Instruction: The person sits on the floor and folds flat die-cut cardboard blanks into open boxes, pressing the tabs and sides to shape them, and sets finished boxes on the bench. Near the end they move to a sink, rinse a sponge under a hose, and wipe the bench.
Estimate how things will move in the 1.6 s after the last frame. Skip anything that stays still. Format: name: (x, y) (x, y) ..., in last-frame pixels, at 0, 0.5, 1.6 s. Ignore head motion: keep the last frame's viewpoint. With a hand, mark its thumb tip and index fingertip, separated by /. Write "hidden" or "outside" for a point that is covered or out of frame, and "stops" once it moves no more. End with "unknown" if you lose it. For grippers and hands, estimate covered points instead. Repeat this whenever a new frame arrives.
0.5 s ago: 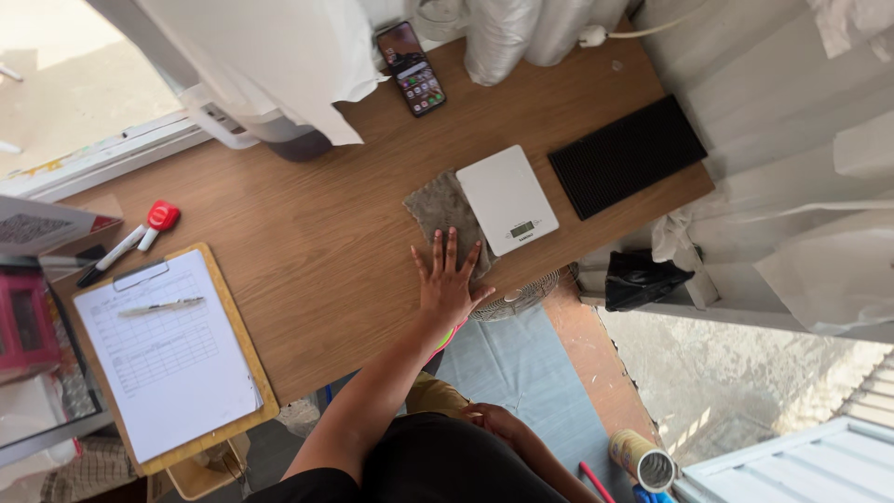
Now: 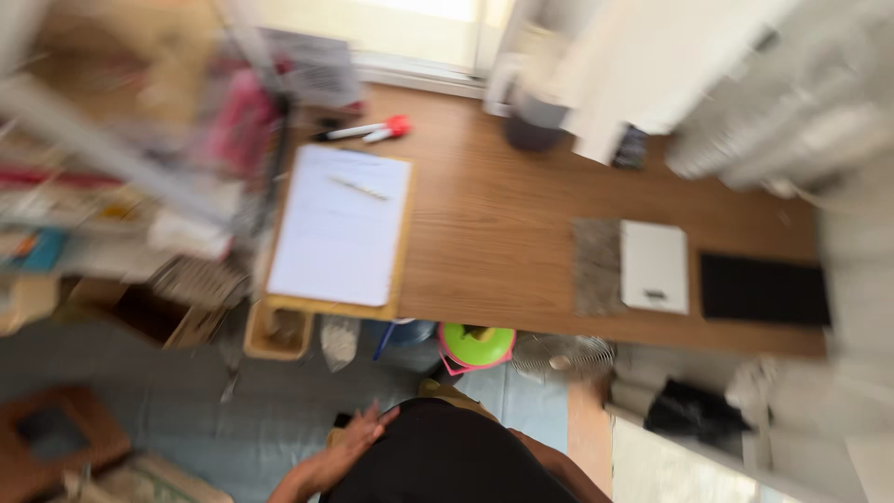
left hand: (383, 422)/(393, 402) outside outside
right hand: (492, 427)/(479, 416) (264, 400)/(279, 414) outside

